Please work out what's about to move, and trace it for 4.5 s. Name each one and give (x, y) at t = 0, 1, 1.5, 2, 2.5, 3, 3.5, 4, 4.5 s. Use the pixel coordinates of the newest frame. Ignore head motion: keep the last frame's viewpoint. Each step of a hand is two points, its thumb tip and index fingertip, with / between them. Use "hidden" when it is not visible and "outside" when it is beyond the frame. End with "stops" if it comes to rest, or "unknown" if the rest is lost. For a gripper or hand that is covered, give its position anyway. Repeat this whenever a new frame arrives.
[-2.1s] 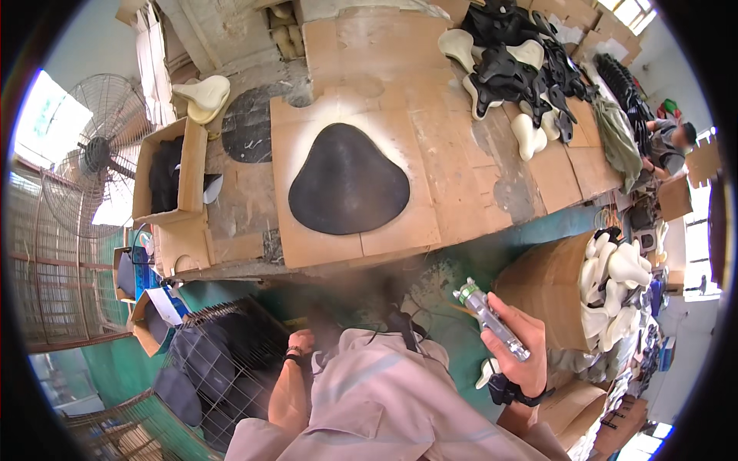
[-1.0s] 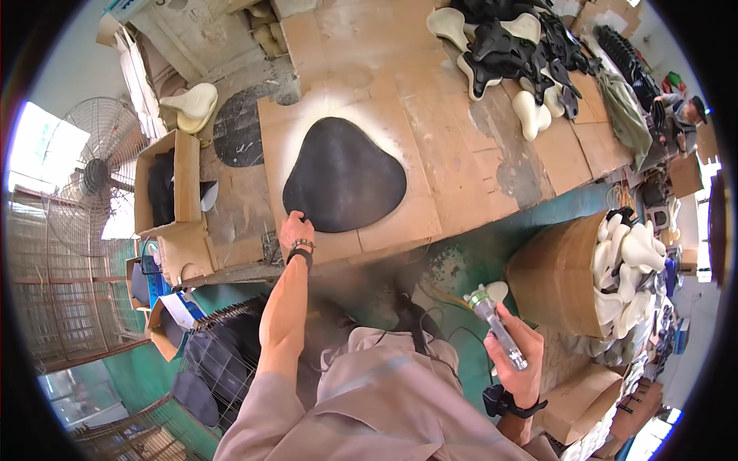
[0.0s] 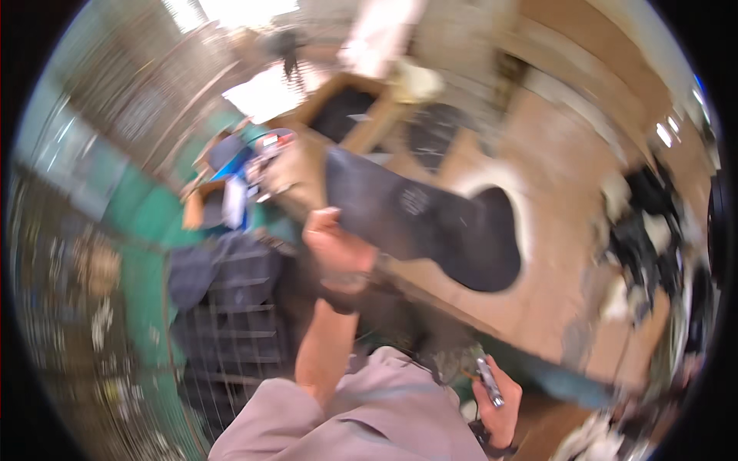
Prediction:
metal spray gun: (489, 380) (380, 325) (419, 346) (514, 392) (526, 387) (515, 402) (529, 370) (529, 383) (513, 403)
black saddle cover: (398, 210) (186, 341) (193, 338) stops
left hand: (337, 209)/(342, 203) (176, 364)/(176, 353) (302, 285)/(303, 276) (363, 308)/(372, 306) (331, 330)/(335, 328) (343, 319)/(349, 316) (343, 326)/(349, 322) (348, 316)/(352, 314) (349, 324)/(354, 322)
right hand: (478, 385)/(490, 361) (383, 335)/(376, 313) (416, 356)/(418, 329) (500, 402)/(525, 379) (513, 398)/(539, 372) (505, 410)/(526, 385) (519, 376)/(543, 354) (516, 393)/(543, 367) (504, 415)/(529, 383)

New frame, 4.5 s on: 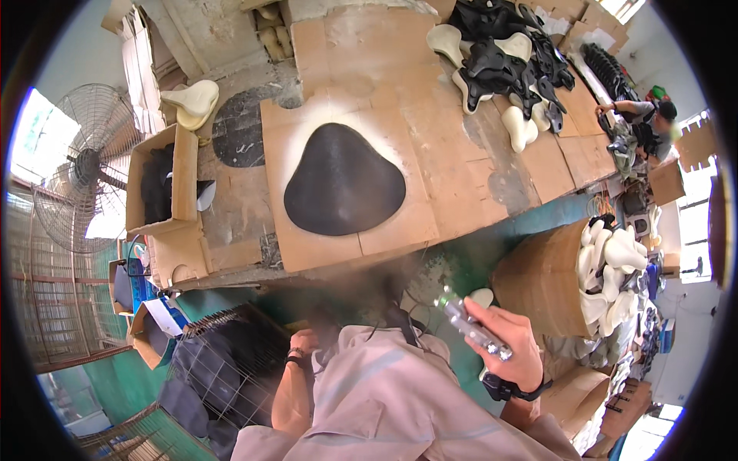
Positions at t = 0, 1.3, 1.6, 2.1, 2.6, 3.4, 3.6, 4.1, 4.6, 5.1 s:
metal spray gun: (473, 325) (490, 312) (471, 298) (407, 289) (378, 281) (366, 298) (381, 299) (445, 312) (473, 225) (446, 178)
black saddle cover: (344, 184) (338, 183) (324, 154) (196, 332) (226, 449) outside outside hidden hidden hidden
left hand: (310, 336)/(313, 330) (301, 203)/(300, 204) (269, 152)/(271, 152) (182, 374)/(177, 367) outside (282, 456)/(288, 459) (255, 377)/(250, 373) (337, 236)/(331, 224) (365, 216)/(338, 198) unknown
right hand: (477, 339)/(472, 298) (484, 324)/(491, 294) (466, 310)/(468, 278) (414, 297)/(403, 282) (390, 287)/(378, 278) (378, 306)/(372, 296) (390, 310)/(377, 295) (445, 323)/(446, 299) (476, 243)/(484, 211) (413, 195)/(415, 185)

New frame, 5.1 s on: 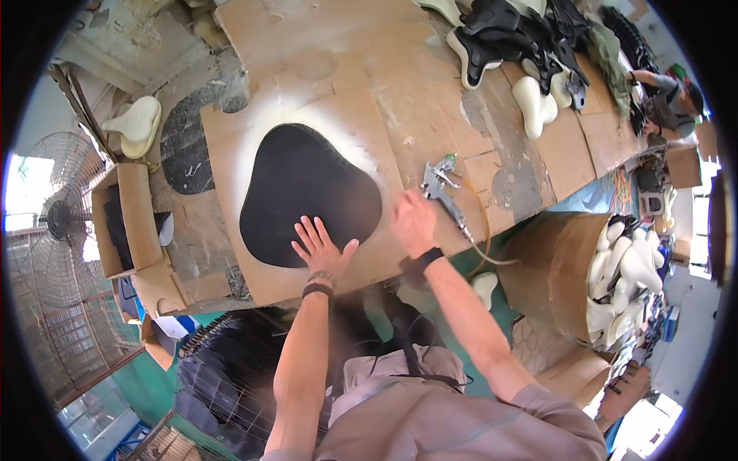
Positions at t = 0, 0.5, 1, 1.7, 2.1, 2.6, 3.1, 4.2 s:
metal spray gun: (441, 188) (441, 188) (441, 188) (438, 179) (452, 181) (500, 360) (466, 438) (461, 437)
right hand: (397, 209)/(401, 196) (365, 202)/(374, 196) (372, 198)/(384, 197) (428, 200)/(437, 182) (453, 203)/(461, 194) (505, 374)/(509, 350) (457, 441)/(475, 419) (456, 440)/(465, 417)

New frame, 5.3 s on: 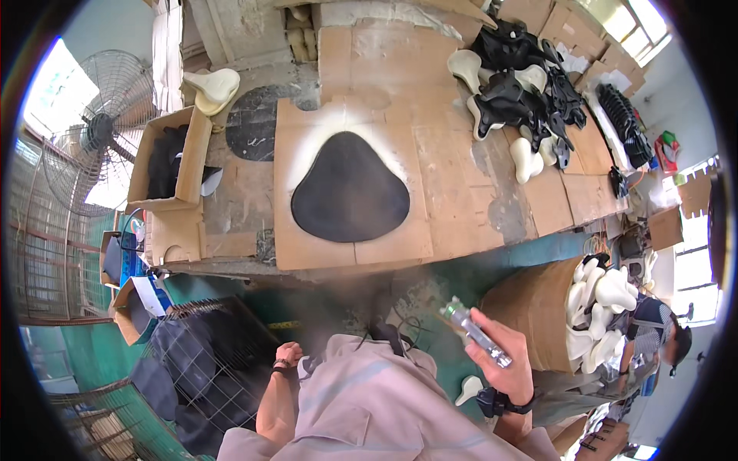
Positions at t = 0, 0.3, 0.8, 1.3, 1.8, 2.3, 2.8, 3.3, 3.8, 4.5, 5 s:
metal spray gun: (476, 333) (471, 340) (487, 345) (495, 324) (467, 344) (492, 341) (491, 331) (482, 317) (376, 317) (246, 409) (239, 409)
black saddle cover: (349, 192) (349, 192) (349, 192) (349, 192) (349, 192) (352, 194) (347, 190) (279, 157) (161, 424) outside outside
left hand: (297, 344)/(298, 344) (297, 334)/(297, 335) (301, 331)/(304, 331) (299, 322)/(300, 320) (302, 234)/(297, 227) (312, 222)/(304, 218) (312, 214)/(311, 214) (242, 185)/(245, 162) (194, 449)/(171, 433) outside outside
right hand: (472, 347)/(478, 312) (469, 353)/(474, 315) (482, 359)/(490, 324) (488, 341)/(500, 304) (462, 355)/(473, 322) (486, 355)/(497, 321) (485, 344)/(498, 309) (474, 337)/(482, 294) (394, 336)/(378, 322) (260, 418)/(239, 405) (250, 415)/(235, 406)

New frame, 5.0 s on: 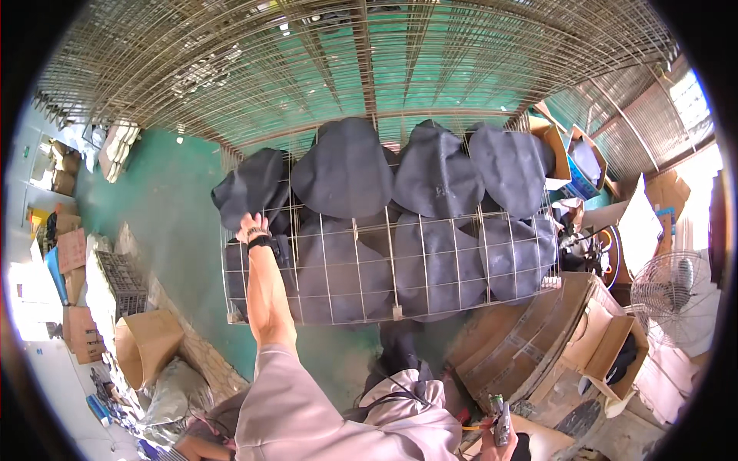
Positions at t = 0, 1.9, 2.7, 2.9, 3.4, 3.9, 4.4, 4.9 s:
metal spray gun: (499, 421) outside outside outside outside outside outside outside
left hand: (245, 212)/(244, 222) (437, 340)/(436, 341) (459, 356)/(459, 351) (451, 351)/(451, 348) (452, 349)/(450, 348) (446, 349)/(446, 348) (456, 349)/(456, 346) (445, 355)/(442, 356)
right hand: (490, 429)/(500, 409) outside outside outside outside outside outside outside

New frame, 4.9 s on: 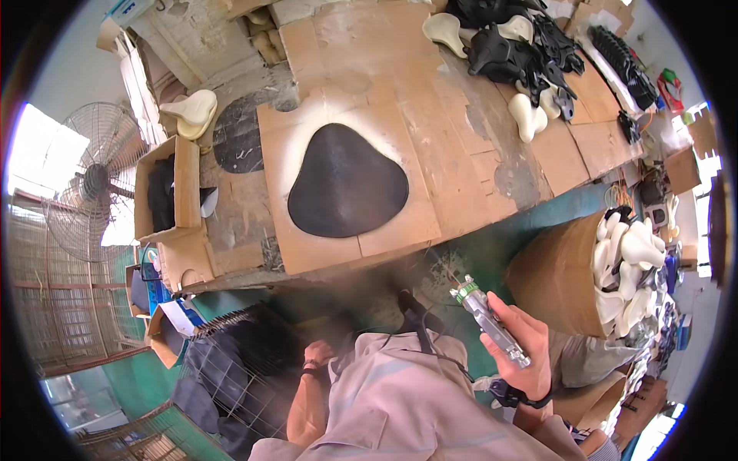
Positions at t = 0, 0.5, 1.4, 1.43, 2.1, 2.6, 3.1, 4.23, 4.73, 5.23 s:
metal spray gun: (491, 323) (509, 331) (504, 316) (504, 314) (467, 298) (370, 329) (280, 391) (298, 373) (444, 316) (466, 300)
black saddle cover: (346, 186) (346, 186) (349, 184) (348, 183) (259, 110) (178, 419) outside outside hidden hidden
left hand: (322, 341)/(326, 342) (315, 315)/(315, 310) (312, 225)/(306, 224) (311, 223)/(306, 224) (203, 155)/(205, 130) (219, 424)/(201, 413) outside (379, 460)/outside (294, 357)/(290, 351) (320, 362)/(320, 358)
right hand: (489, 345)/(490, 300) (505, 349)/(509, 304) (499, 331)/(510, 291) (499, 328)/(510, 288) (464, 309)/(463, 276) (385, 341)/(362, 319) (293, 398)/(275, 387) (317, 381)/(278, 363) (443, 332)/(443, 294) (462, 318)/(468, 273)

